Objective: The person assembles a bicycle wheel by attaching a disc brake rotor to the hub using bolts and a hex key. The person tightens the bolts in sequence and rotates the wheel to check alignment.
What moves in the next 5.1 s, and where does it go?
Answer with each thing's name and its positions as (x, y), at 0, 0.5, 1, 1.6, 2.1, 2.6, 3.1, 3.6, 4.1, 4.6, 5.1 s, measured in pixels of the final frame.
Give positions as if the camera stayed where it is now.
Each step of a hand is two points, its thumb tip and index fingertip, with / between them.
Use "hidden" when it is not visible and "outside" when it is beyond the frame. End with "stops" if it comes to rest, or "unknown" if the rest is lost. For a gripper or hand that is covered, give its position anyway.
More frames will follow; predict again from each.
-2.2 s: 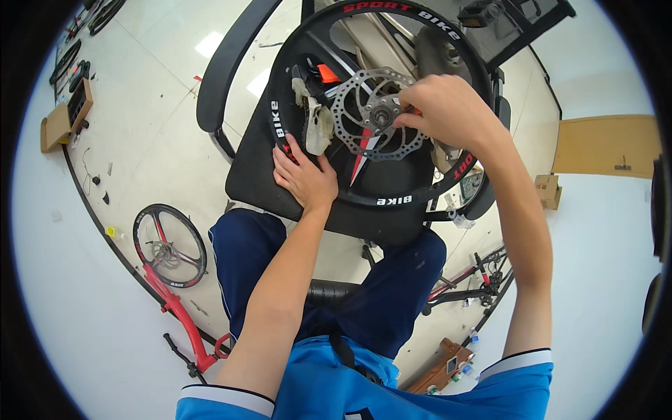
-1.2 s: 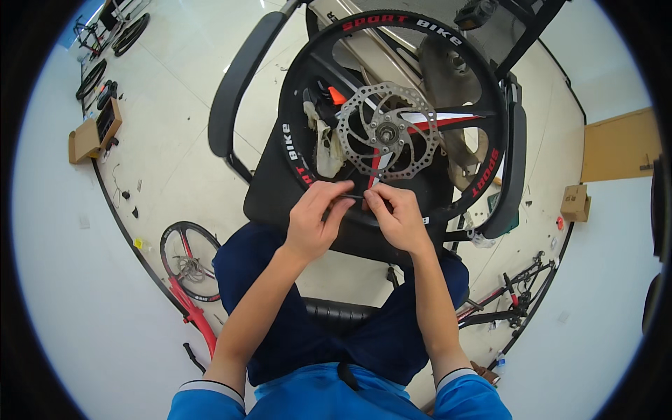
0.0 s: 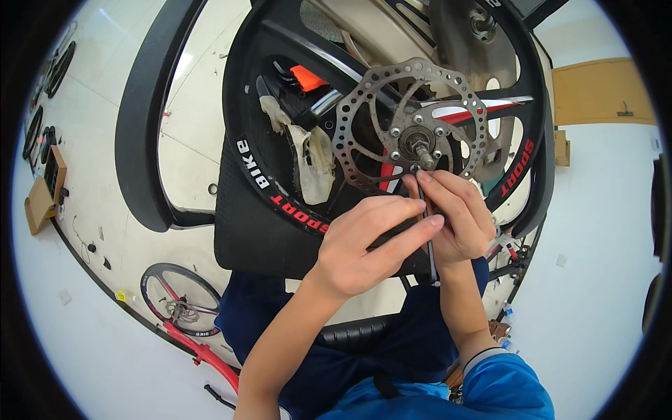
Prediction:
black L-shaped hex key: (429, 239) (427, 239) (428, 246) (414, 252) (432, 222) (388, 214) (416, 213) (418, 215) (514, 238) (504, 196) (446, 175)
left hand: (414, 226)/(434, 218) (415, 207)/(422, 195) (415, 203)/(421, 181) (409, 191)/(418, 169) (407, 177)/(420, 168) (413, 177)/(407, 169) (412, 174)/(414, 170) (419, 181)/(416, 166) (384, 189)/(397, 177) (404, 246)/(412, 238) (412, 227)/(412, 223)
right hand: (406, 180)/(424, 171) (418, 184)/(428, 169) (401, 243)/(414, 228) (388, 269)/(397, 249) (384, 272)/(432, 250) (357, 288)/(363, 261) (368, 283)/(391, 260) (406, 238)/(419, 218) (460, 218)/(479, 202) (475, 175)/(485, 158) (438, 179)/(444, 160)

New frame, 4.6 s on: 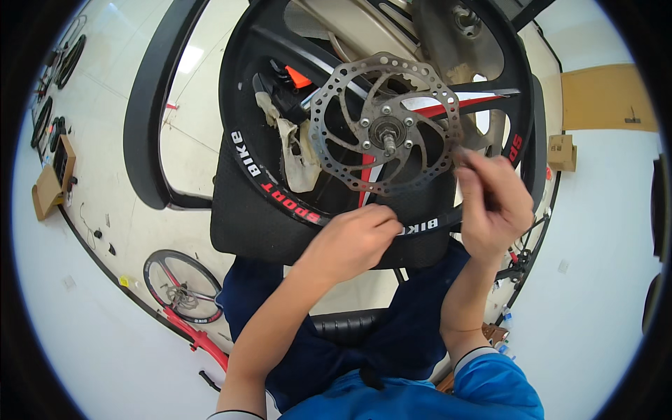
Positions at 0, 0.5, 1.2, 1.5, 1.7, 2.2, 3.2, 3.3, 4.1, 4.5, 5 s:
black L-shaped hex key: (483, 189) (426, 168) (422, 165) (422, 167) (421, 165) (405, 176) (415, 177) (413, 175) (396, 181) (412, 167) (441, 136)
left hand: (389, 238)/(397, 231) (402, 221)/(402, 218) (370, 162)/(378, 155) (389, 169)/(390, 161) (391, 157)/(403, 146) (398, 157)/(408, 148) (402, 156)/(409, 148) (401, 155)/(409, 148) (397, 162)/(409, 149) (399, 156)/(398, 126) (405, 146)/(399, 114)
right hand: (454, 168)/(462, 150) (419, 171)/(423, 152) (414, 170)/(419, 151) (416, 173)/(421, 160) (415, 173)/(420, 159) (396, 194)/(379, 179) (419, 182)/(406, 220) (415, 182)/(401, 220) (407, 180)/(387, 218) (423, 177)/(415, 220) (465, 147)/(472, 187)

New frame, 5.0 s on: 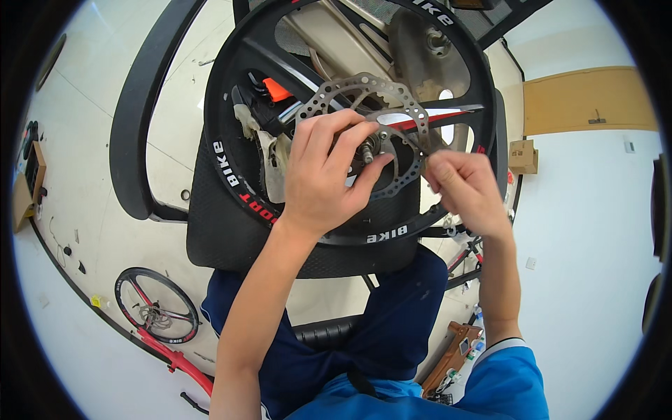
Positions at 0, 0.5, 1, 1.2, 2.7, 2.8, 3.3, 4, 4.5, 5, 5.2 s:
black L-shaped hex key: (412, 146) (404, 149) (384, 162) (380, 164) (412, 131) (400, 118) (390, 128) (387, 140) (383, 141) (385, 109) (388, 120)
left hand: (378, 156)/(375, 128) (371, 146)/(380, 132) (366, 151)/(381, 135) (364, 152)/(374, 138) (374, 145)/(381, 131) (375, 145)/(377, 128) (357, 133)/(360, 119) (355, 133)/(361, 121) (353, 131)/(360, 117) (359, 133)/(359, 122) (355, 136)/(356, 125)
right hand: (434, 156)/(441, 191) (411, 162)/(413, 199) (391, 170)/(382, 215) (389, 171)/(383, 215) (427, 135)/(438, 139) (416, 114)/(434, 113) (409, 140)/(420, 138) (399, 156)/(413, 170) (388, 156)/(418, 180) (406, 102)/(419, 84) (411, 121)/(429, 114)

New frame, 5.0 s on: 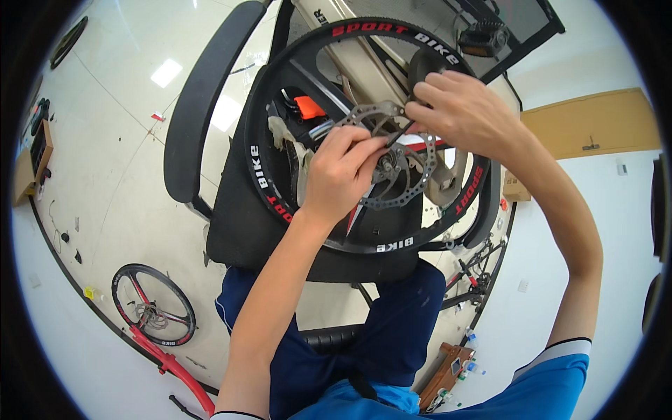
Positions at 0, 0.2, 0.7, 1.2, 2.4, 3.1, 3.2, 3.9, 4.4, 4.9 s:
black L-shaped hex key: (400, 132) (402, 141) (399, 194) (371, 195) (360, 186) (412, 174) (423, 163) (388, 153) (387, 158) (365, 135)
left hand: (377, 151)/(379, 141) (374, 153)/(377, 144) (327, 137)/(332, 130) (355, 176)/(362, 163) (358, 173)/(362, 162) (364, 170)/(365, 167) (366, 171)/(364, 168) (360, 151)/(364, 143) stops
right hand: (417, 128)/(428, 114) (420, 144)/(434, 138) (404, 206)/(397, 224) (365, 207)/(357, 222) (354, 197)/(337, 216) (421, 181)/(421, 197) (434, 180)/(434, 192) (404, 164)/(414, 179) (403, 172)/(410, 177) (380, 120)/(379, 107)

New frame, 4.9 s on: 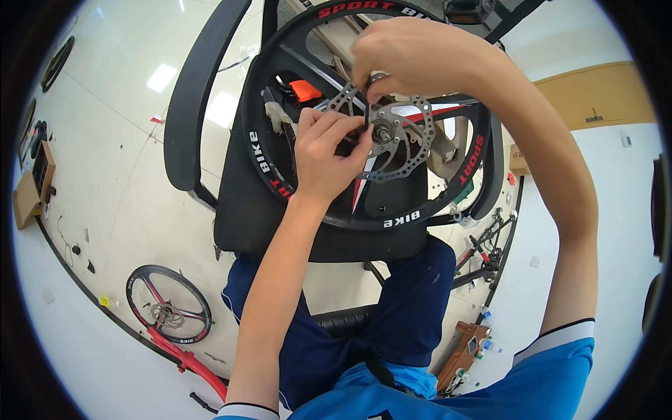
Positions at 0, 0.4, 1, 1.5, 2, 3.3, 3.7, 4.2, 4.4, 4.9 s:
black L-shaped hex key: (366, 111) (366, 119) (385, 155) (351, 179) (349, 184) (388, 182) (388, 182) (418, 173) (446, 172) hidden
left hand: (366, 130)/(364, 123) (367, 131)/(364, 132) (344, 146)/(355, 133) (339, 153)/(350, 141) (343, 161)/(359, 142) (377, 156)/(386, 146) (381, 155)/(390, 144) (367, 164)/(384, 149) (322, 152)/(331, 135) (326, 121)/(330, 120)
right hand: (380, 95)/(378, 83) (377, 101)/(369, 92) (404, 168)/(412, 150) (358, 209)/(372, 204) (349, 215)/(352, 208) (391, 213)/(398, 211) (382, 216)/(387, 217) (448, 178)/(447, 178) (471, 174)/(459, 178) (420, 166)/(417, 165)

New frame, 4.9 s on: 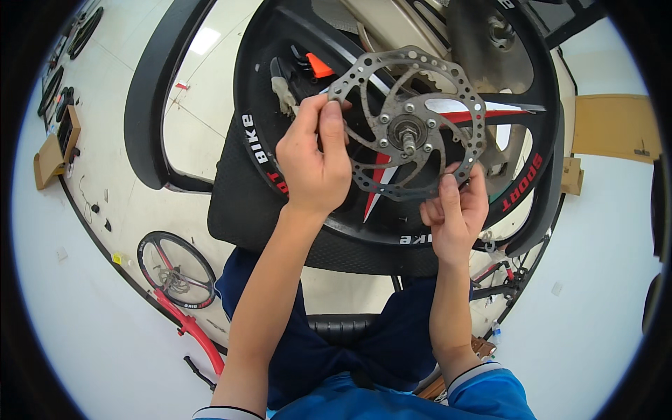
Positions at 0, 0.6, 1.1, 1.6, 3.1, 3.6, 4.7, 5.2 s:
black L-shaped hex key: hidden hidden hidden hidden (490, 197) (476, 241) hidden hidden
small rotor bolt: hidden hidden hidden hidden (449, 195) (433, 231) (422, 145) (425, 144)
left hand: (331, 105)/(341, 103) (330, 103)/(341, 106) (326, 101)/(338, 103) (327, 103)/(338, 99) (355, 156)/(367, 171) (351, 153)/(373, 179) (381, 143)/(395, 182) (380, 146)/(395, 179)
right hand: (454, 178)/(451, 175) (449, 176)/(450, 176) (406, 223)/(415, 208) (406, 219)/(408, 210) (451, 184)/(450, 182) (439, 227)/(446, 219) (421, 156)/(430, 151) (417, 151)/(431, 154)

